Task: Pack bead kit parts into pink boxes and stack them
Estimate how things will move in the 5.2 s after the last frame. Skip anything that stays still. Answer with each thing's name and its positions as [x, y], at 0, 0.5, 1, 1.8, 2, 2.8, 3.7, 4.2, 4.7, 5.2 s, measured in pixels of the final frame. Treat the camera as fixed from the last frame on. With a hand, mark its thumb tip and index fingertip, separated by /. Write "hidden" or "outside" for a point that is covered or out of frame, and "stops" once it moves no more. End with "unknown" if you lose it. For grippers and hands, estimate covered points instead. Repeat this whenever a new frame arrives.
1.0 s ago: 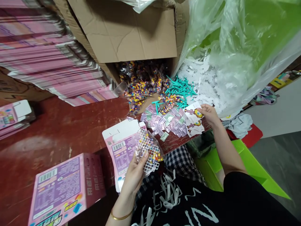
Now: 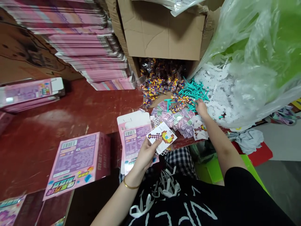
pink bead kit box: [135, 141] [135, 141] [135, 141] [139, 143] [142, 144] [149, 192] [154, 201] [155, 200] [69, 160] [63, 168]
pink bead kit box: hidden hidden hidden hidden hidden [116, 181] [116, 181] [116, 181] [133, 159] [142, 147]
bead bag with white grid: [164, 148] [161, 143] [140, 155] hidden hidden hidden hidden hidden hidden hidden
white pattern card: [162, 137] [157, 134] [136, 142] hidden hidden hidden hidden hidden hidden hidden
teal T-shaped tool: hidden [164, 119] [138, 136] [134, 122] [138, 128] [134, 180] hidden hidden hidden hidden
left hand: [163, 136]/[159, 133] [157, 135]/[153, 131] [141, 144]/[139, 136] [143, 150]/[119, 140] [142, 151]/[119, 142] [144, 186]/[121, 171] [148, 188]/[138, 178] [151, 187]/[141, 183] [15, 171]/[29, 161] [104, 158]/[84, 147]
right hand: [195, 105]/[194, 102] [172, 134]/[167, 133] [147, 147]/[144, 144] [127, 128]/[133, 125] [141, 121]/[143, 125] [150, 172]/[151, 162] [157, 184]/[155, 174] [159, 189]/[152, 181] [150, 141]/[150, 138] [142, 129]/[145, 123]

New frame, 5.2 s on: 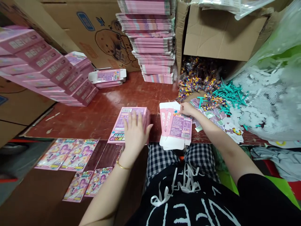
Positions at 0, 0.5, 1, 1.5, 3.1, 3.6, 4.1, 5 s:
pink bead kit box: [128, 124] [131, 117] stops
pink bead kit box: [178, 127] [185, 131] [190, 160] [196, 163] [175, 124] [175, 121] stops
left hand: [155, 125]/[144, 113] [180, 140]/[170, 127] [180, 142]/[176, 143] [183, 140]/[180, 142] [180, 119]/[165, 107] [209, 137]/[206, 131] [199, 124]/[196, 123] [209, 133]/[203, 135]
right hand: [177, 114]/[179, 110] [179, 121]/[181, 121] unknown

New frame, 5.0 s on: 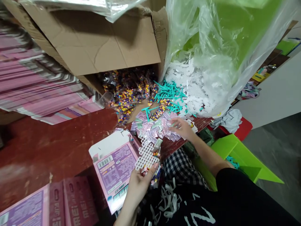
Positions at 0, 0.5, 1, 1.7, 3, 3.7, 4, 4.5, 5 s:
pink bead kit box: [117, 169] [117, 169] [117, 169] [117, 169] [117, 169] [120, 173] [124, 171] [125, 170] [127, 188]
bead bag with white grid: [149, 162] [171, 155] [171, 153] [171, 149] [162, 158] [116, 139] [116, 145] [106, 148] [95, 168]
white pattern card: hidden [186, 122] [175, 135] [170, 141] [152, 150] [113, 135] [115, 138] [108, 150] [102, 172]
teal T-shaped tool: hidden hidden hidden hidden [158, 149] [113, 132] [118, 136] [116, 143] [113, 161]
left hand: [160, 164]/[157, 167] [174, 151]/[174, 148] unknown
right hand: [168, 130]/[169, 123] [187, 121]/[191, 121] [181, 127]/[184, 128] [200, 86]/[201, 82] [167, 152]/[157, 152] [105, 133]/[111, 125] [111, 137]/[115, 133] [112, 152]/[111, 142] [98, 173]/[93, 157]

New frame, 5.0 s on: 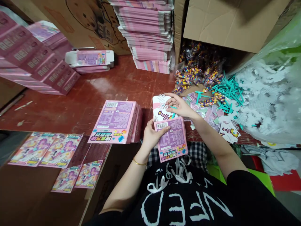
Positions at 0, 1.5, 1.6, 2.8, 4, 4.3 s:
pink bead kit box: [171, 136] [179, 173] [179, 173] [106, 120] [109, 112] [109, 112]
pink bead kit box: [175, 119] [175, 119] [175, 119] [171, 123] [179, 170] [177, 173]
left hand: [170, 128]/[161, 121] [171, 152]/[171, 152] [172, 152]/[172, 155] [135, 123]/[125, 108] [174, 148]/[170, 144] [179, 158]/[172, 153]
right hand: [165, 112]/[164, 101] [187, 153]/[181, 150] [188, 155]/[181, 150] [167, 112]/[171, 106] [186, 149]/[187, 146] [186, 160]/[185, 154]

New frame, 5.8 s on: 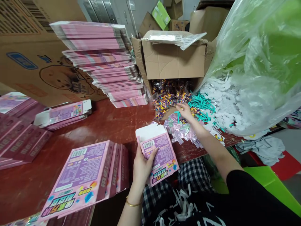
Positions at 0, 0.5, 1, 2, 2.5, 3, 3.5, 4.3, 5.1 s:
pink bead kit box: [158, 154] [154, 149] [152, 151] [152, 151] [152, 151] [152, 151] [152, 151] [152, 151] [161, 154]
bead bag with white grid: hidden [187, 127] [199, 174] [194, 162] [185, 161] [186, 147] [181, 158] [161, 160] [152, 131]
white pattern card: hidden hidden [216, 133] [221, 104] [224, 102] [208, 119] [180, 148] [157, 149] [153, 128]
teal T-shaped tool: hidden hidden hidden hidden hidden hidden hidden [165, 147] [156, 127]
left hand: [157, 149]/[145, 142] [183, 156]/[172, 137] [202, 176]/[194, 175] [197, 160]/[191, 158] [187, 157]/[181, 153] [179, 140]/[179, 138] [181, 148]/[174, 143] [163, 154]/[156, 147] [166, 159]/[140, 150]
right hand: [175, 109]/[175, 107] [195, 127]/[195, 121] [215, 135]/[220, 133] [222, 104]/[225, 104] [222, 98]/[227, 99] unknown

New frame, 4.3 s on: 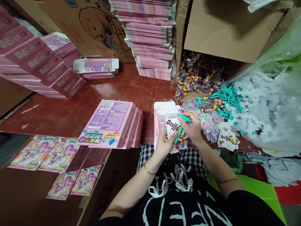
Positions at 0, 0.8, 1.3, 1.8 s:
pink bead kit box: [163, 122] [171, 131] [171, 129] [173, 140]
bead bag with white grid: [175, 137] [169, 108] hidden hidden
white pattern card: [174, 126] [171, 105] [164, 113] hidden
teal T-shaped tool: [182, 126] [174, 105] hidden hidden
left hand: [179, 131]/[172, 124] [176, 138]/[156, 120] [173, 135]/[155, 121] [169, 131]/[159, 120]
right hand: [180, 117]/[181, 116] [170, 100]/[171, 95] [164, 109]/[170, 114] [177, 123]/[176, 122]

